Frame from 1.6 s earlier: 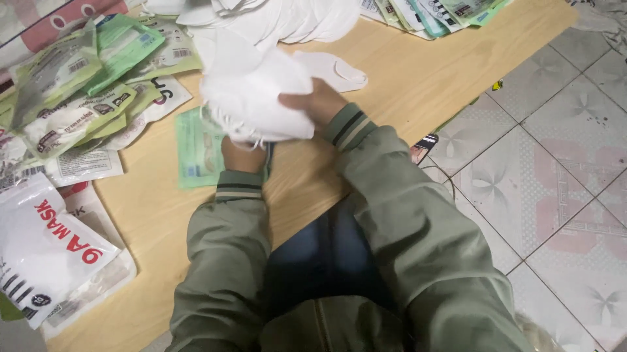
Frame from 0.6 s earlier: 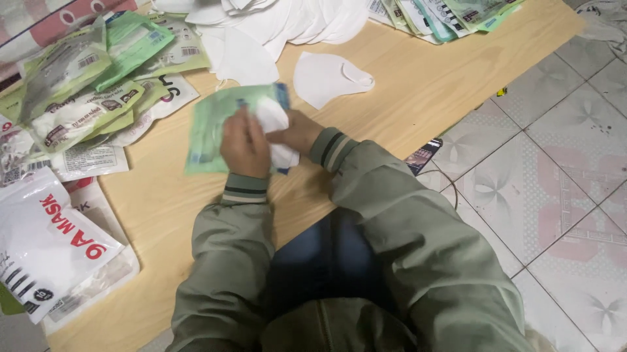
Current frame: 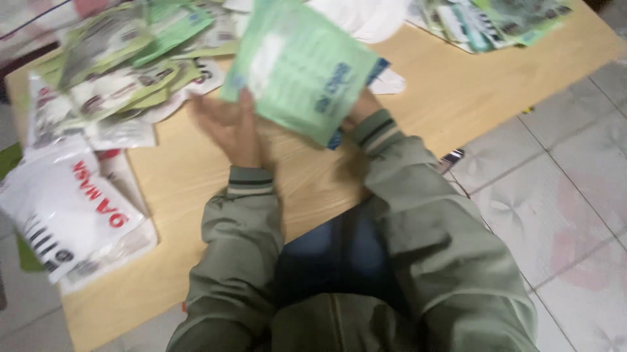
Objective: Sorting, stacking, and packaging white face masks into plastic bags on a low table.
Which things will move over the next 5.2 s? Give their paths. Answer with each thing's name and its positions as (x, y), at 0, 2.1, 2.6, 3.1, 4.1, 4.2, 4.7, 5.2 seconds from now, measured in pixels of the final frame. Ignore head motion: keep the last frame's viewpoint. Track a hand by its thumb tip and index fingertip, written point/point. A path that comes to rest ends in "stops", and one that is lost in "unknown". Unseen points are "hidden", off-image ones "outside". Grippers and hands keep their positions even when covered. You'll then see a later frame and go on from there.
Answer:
green Bao An 9A mask bag: (302, 70) (164, 179) stops
thick stack of white masks: hidden hidden hidden hidden outside outside (363, 84) (361, 84)
right hand: (294, 129)/(291, 123) (274, 153)/(265, 148) (287, 148)/(276, 143) (324, 109)/(329, 94) outside outside (377, 66)/(380, 35) (366, 79)/(401, 36)

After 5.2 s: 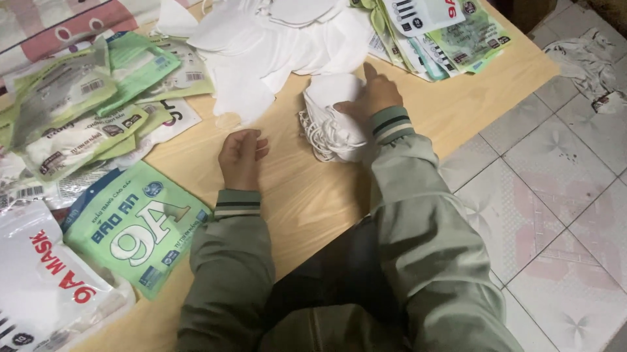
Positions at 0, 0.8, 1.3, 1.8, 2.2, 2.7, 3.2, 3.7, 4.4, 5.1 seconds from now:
thick stack of white masks: (335, 115) (326, 130) stops
white folded face mask: hidden (292, 135) (282, 137) (277, 153) (278, 157) (278, 157) hidden hidden hidden hidden
white folded face mask: hidden hidden hidden hidden hidden (324, 89) (275, 143) (280, 156) hidden hidden
white folded face mask: hidden hidden hidden hidden hidden hidden hidden hidden (279, 132) (281, 155)
left hand: (251, 132)/(256, 134) (231, 133)/(261, 119) (228, 134)/(247, 127) (254, 143)/(242, 123) (247, 144)/(252, 130) (245, 134)/(251, 130) (247, 138)/(247, 128) (252, 146)/(262, 135) (222, 125)/(254, 126) (254, 145)/(259, 134)
right hand: (337, 106)/(365, 65) (305, 100)/(305, 96) (324, 89)/(324, 89) (286, 111)/(285, 115) (345, 95)/(363, 81) (347, 73)/(357, 67) (297, 102)/(295, 93) (364, 85)/(372, 67) (304, 102)/(302, 100) (361, 92)/(371, 74)

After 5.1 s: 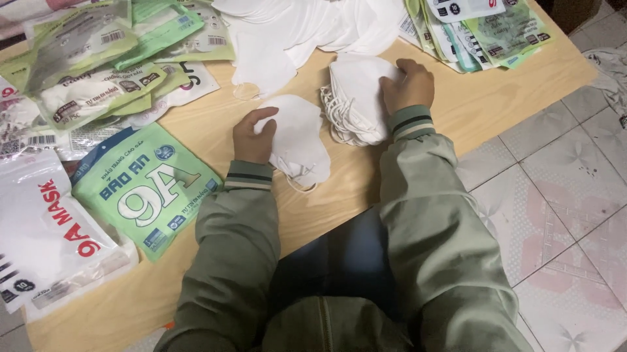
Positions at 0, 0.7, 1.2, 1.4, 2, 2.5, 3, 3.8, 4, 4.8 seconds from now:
white folded face mask: hidden hidden hidden (360, 86) (329, 94) (298, 131) (299, 136) hidden hidden hidden
left hand: (270, 121)/(276, 111) (271, 108)/(271, 107) (267, 119)/(263, 102) (267, 118)/(272, 111) (242, 99)/(270, 109) (266, 112)/(267, 107) (263, 117)/(273, 110) (271, 108)/(271, 106) (270, 113)/(263, 101) (268, 117)/(275, 111)
right hand: (386, 79)/(398, 61) (314, 91)/(315, 82) (376, 83)/(396, 64) (389, 77)/(393, 66) (363, 61)/(359, 57) (337, 75)/(337, 69) (382, 82)/(397, 60) (303, 100)/(304, 94) (361, 75)/(367, 62) (391, 65)/(391, 66)

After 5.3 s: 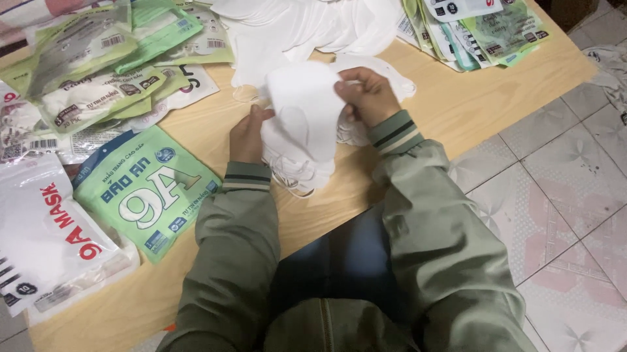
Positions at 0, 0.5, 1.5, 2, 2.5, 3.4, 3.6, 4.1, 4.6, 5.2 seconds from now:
thick stack of white masks: (364, 73) (364, 73) (364, 73) (364, 73) (364, 73) (378, 68) (387, 59) (394, 21) stops
white folded face mask: (306, 106) (298, 106) (299, 131) (298, 137) (297, 111) (301, 139) (301, 139) (301, 139) hidden hidden
white folded face mask: hidden hidden hidden hidden hidden hidden hidden (380, 73) (301, 125) (292, 111)
left hand: (256, 105)/(271, 110) (249, 101)/(263, 111) (255, 105)/(262, 109) (255, 110)/(263, 115) (258, 114)/(263, 117) (266, 119)/(266, 108) (269, 121)/(268, 111) (273, 115)/(273, 105) (268, 96)/(281, 99) (260, 101)/(257, 91)
right hand: (335, 88)/(336, 80) (331, 88)/(328, 82) (320, 98)/(322, 98) (323, 100)/(326, 98) (327, 90)/(328, 91) (333, 118)/(342, 94) (364, 116)/(357, 82) (387, 99)/(385, 87) (315, 126)/(312, 120) (390, 95)/(390, 92)

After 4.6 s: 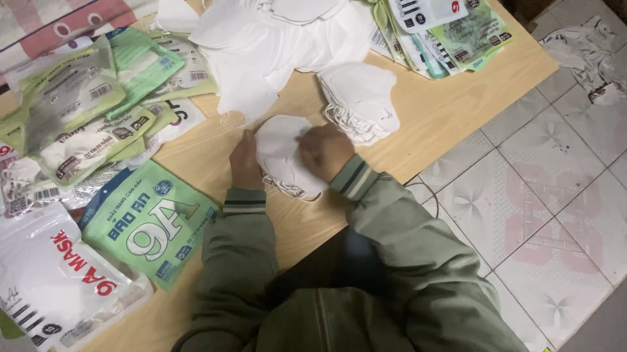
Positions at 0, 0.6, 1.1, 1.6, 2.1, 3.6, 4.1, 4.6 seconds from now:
white folded face mask: (286, 149) (277, 140) (296, 154) hidden hidden hidden hidden hidden
white folded face mask: hidden hidden (360, 81) (290, 144) (296, 149) hidden hidden hidden
white folded face mask: hidden hidden hidden hidden hidden (358, 82) (325, 90) (298, 144)
left hand: (253, 129)/(265, 127) (246, 134)/(242, 124) (268, 146)/(272, 134) (266, 145)/(258, 130) (271, 149)/(273, 134) (274, 148)/(273, 134) (273, 140)/(275, 134) (261, 145)/(264, 137)
right hand: (300, 150)/(296, 143) (367, 108)/(367, 104) (367, 104)/(365, 97) (310, 147)/(305, 143) (363, 109)/(362, 103) (357, 111)/(358, 105) (343, 105)/(338, 102) (325, 117)/(330, 97)

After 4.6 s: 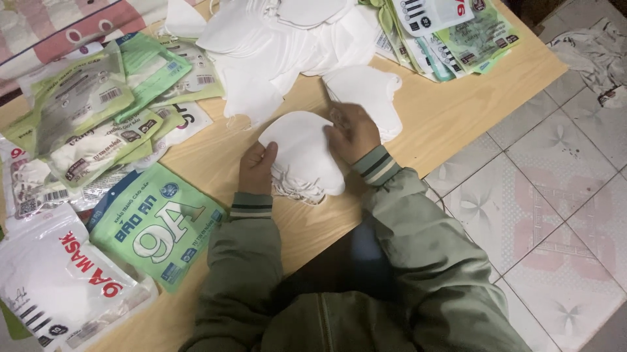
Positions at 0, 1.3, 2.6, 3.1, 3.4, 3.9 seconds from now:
white folded face mask: hidden hidden (362, 84) (296, 139) (299, 153) (301, 154)
left hand: (265, 150)/(268, 142) (270, 149)/(273, 142) (279, 150)/(278, 138) (256, 133)/(276, 136) (277, 147)/(262, 128) (275, 148)/(278, 137)
right hand: (329, 123)/(334, 103) (322, 134)/(321, 127) (365, 116)/(363, 110) (314, 144)/(311, 134) (332, 122)/(327, 115) (373, 104)/(373, 100)

